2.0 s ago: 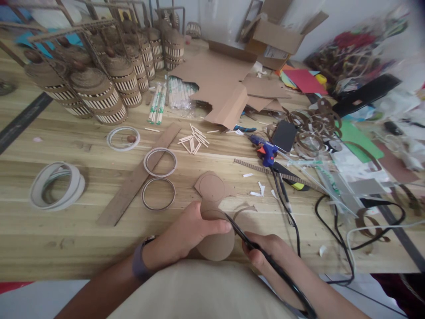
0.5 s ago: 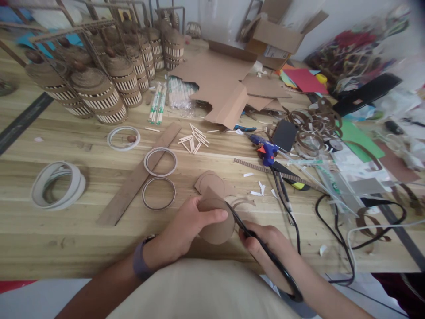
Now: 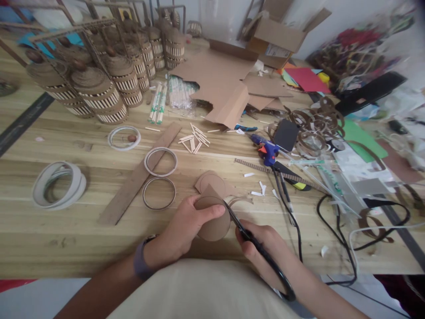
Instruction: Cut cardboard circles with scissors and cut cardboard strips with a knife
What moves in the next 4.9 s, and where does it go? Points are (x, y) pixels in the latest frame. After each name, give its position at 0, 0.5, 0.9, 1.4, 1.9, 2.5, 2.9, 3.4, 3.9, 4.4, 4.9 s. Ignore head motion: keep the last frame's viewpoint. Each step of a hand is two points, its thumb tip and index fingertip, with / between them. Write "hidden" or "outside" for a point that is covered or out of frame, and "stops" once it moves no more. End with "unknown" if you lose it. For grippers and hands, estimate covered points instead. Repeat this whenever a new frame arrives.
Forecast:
black-handled scissors: (251, 238) (253, 240) (255, 241) (257, 243) (258, 243) (258, 241) (259, 242) (260, 244) (259, 243) (260, 244) (257, 240)
round cardboard disc: (212, 218) (213, 220) (214, 222) (213, 224) (215, 224) (215, 226) (215, 227) (216, 229) (215, 229) (216, 230) (215, 218)
left hand: (228, 207)/(221, 201) (227, 209)/(221, 203) (229, 211)/(223, 206) (230, 214)/(223, 207) (228, 210)/(223, 208) (228, 212)/(217, 202) (229, 213)/(222, 206) (229, 216)/(221, 207) (230, 218)/(223, 211) (230, 219)/(223, 208) (230, 208)/(225, 205)
right hand: (241, 243)/(245, 250) (245, 244)/(245, 251) (244, 238)/(248, 252) (246, 240)/(250, 254) (248, 245)/(252, 254) (246, 240)/(251, 253) (247, 242)/(252, 255) (248, 244)/(255, 256) (246, 248)/(253, 258) (246, 245)/(257, 257) (242, 240)/(251, 251)

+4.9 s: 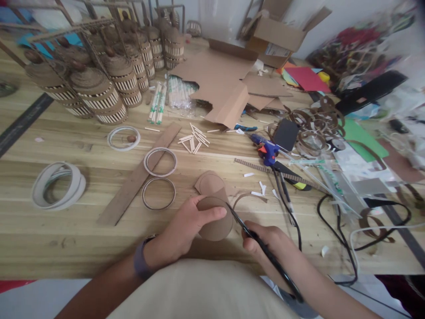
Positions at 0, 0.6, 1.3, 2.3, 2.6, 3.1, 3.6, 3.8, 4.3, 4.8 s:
round cardboard disc: (214, 219) (213, 222) (213, 223) (213, 225) (214, 226) (215, 227) (215, 228) stops
left hand: (229, 209)/(225, 206) (226, 207)/(214, 199) (226, 210)/(217, 202) (226, 212)/(213, 201) (226, 212)/(211, 200) (228, 215)/(215, 203) (227, 215)/(216, 204) (229, 217)/(222, 209) (230, 218)/(224, 210) (231, 220)/(219, 207)
right hand: (242, 241)/(251, 251) (238, 243)/(247, 252) (240, 239)/(247, 253) (240, 240)/(247, 255) (240, 242)/(250, 256) (241, 243)/(252, 257) (241, 245)/(253, 257) (241, 244)/(251, 255) (232, 242)/(248, 259) (244, 248)/(253, 260)

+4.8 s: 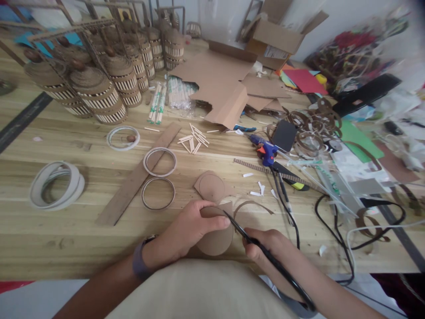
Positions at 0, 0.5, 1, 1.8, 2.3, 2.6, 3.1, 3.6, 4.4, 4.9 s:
left hand: (230, 220)/(219, 207) (227, 211)/(216, 201) (227, 213)/(213, 199) (229, 217)/(217, 203) (230, 217)/(220, 206) (229, 216)/(216, 203) (230, 218)/(217, 205) (231, 220)/(221, 208) (229, 212)/(219, 202) (228, 213)/(220, 208)
right hand: (244, 247)/(252, 259) (238, 242)/(246, 251) (235, 236)/(247, 251) (242, 243)/(252, 255) (241, 244)/(251, 254) (242, 244)/(254, 254) (242, 248)/(254, 255) (242, 249)/(256, 255) (245, 241)/(256, 254) (246, 250)/(253, 253)

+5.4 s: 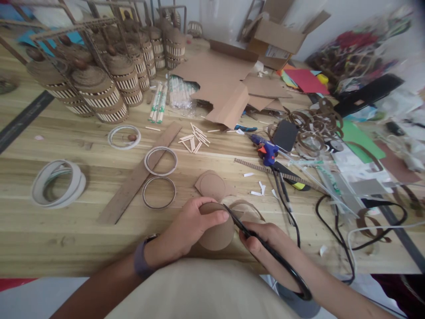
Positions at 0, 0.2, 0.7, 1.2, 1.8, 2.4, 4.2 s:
black-handled scissors: (261, 241) (262, 242) (264, 244) (265, 246) (264, 247) (265, 249) (259, 210)
round cardboard disc: (216, 226) (217, 228) (216, 230) (216, 233) (216, 235) (216, 237) (219, 219)
curved cardboard trimming: (244, 202) (244, 202) (245, 203) (246, 203) (245, 202) (244, 201) (242, 216)
left hand: (229, 213)/(223, 209) (230, 215)/(224, 211) (231, 217)/(219, 206) (232, 222)/(223, 210) (233, 225)/(227, 217) (233, 228)/(224, 214) (225, 211)/(222, 198)
right hand: (244, 239)/(252, 252) (245, 241)/(253, 253) (247, 244)/(256, 256) (248, 249)/(260, 260) (249, 252)/(260, 259) (250, 258)/(259, 261) (244, 203)/(257, 201)

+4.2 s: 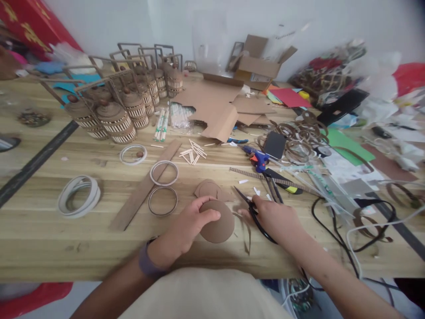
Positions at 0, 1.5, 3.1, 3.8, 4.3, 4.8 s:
black-handled scissors: (255, 214) (250, 204) (246, 204) (241, 219) (282, 198) (265, 195)
round cardboard disc: (216, 222) (141, 201) stops
cardboard piece with traced circle: (210, 191) (210, 191) (210, 191) (210, 191) (210, 191) (216, 197)
curved cardboard trimming: (246, 227) (246, 227) (246, 227) (257, 214) (264, 206) hidden
left hand: (220, 211)/(218, 202) (148, 190)/(158, 192) (128, 150)/(121, 145) (197, 209)/(199, 194) (155, 214)/(163, 200) (206, 201)/(211, 187)
right hand: (240, 207)/(253, 206) (238, 198)/(248, 201) (238, 203)/(245, 207) (236, 214)/(242, 217) (264, 187)/(276, 196) unknown

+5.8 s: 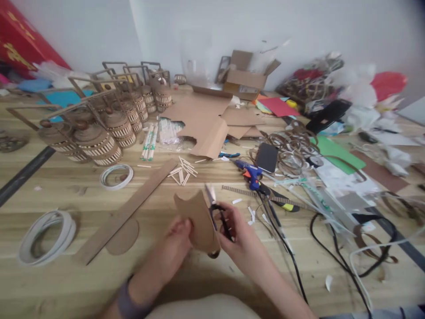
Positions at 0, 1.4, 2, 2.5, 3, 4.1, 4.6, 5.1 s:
black-handled scissors: (219, 215) (204, 239) (205, 238) (204, 236) (203, 236) (186, 238) (184, 236) (181, 237)
cardboard piece with traced circle: (197, 221) (197, 220) (197, 221) (195, 221) (194, 221) (168, 216) (167, 213) (164, 213)
black smartphone: (267, 158) (290, 146) (283, 147) (271, 153) (265, 156) stops
left hand: (193, 217)/(201, 212) (191, 214)/(200, 215) (192, 215)/(202, 216) (191, 216)/(198, 217) (189, 215)/(198, 219) (175, 218)/(173, 224) (174, 212)/(170, 222) (169, 215)/(166, 222)
right hand: (211, 235)/(211, 209) (303, 143)/(290, 139) (296, 142)/(283, 134) (274, 140)/(269, 140) (278, 142)/(275, 143) (194, 268)/(185, 233) (196, 274)/(191, 238) (224, 232)/(228, 209)

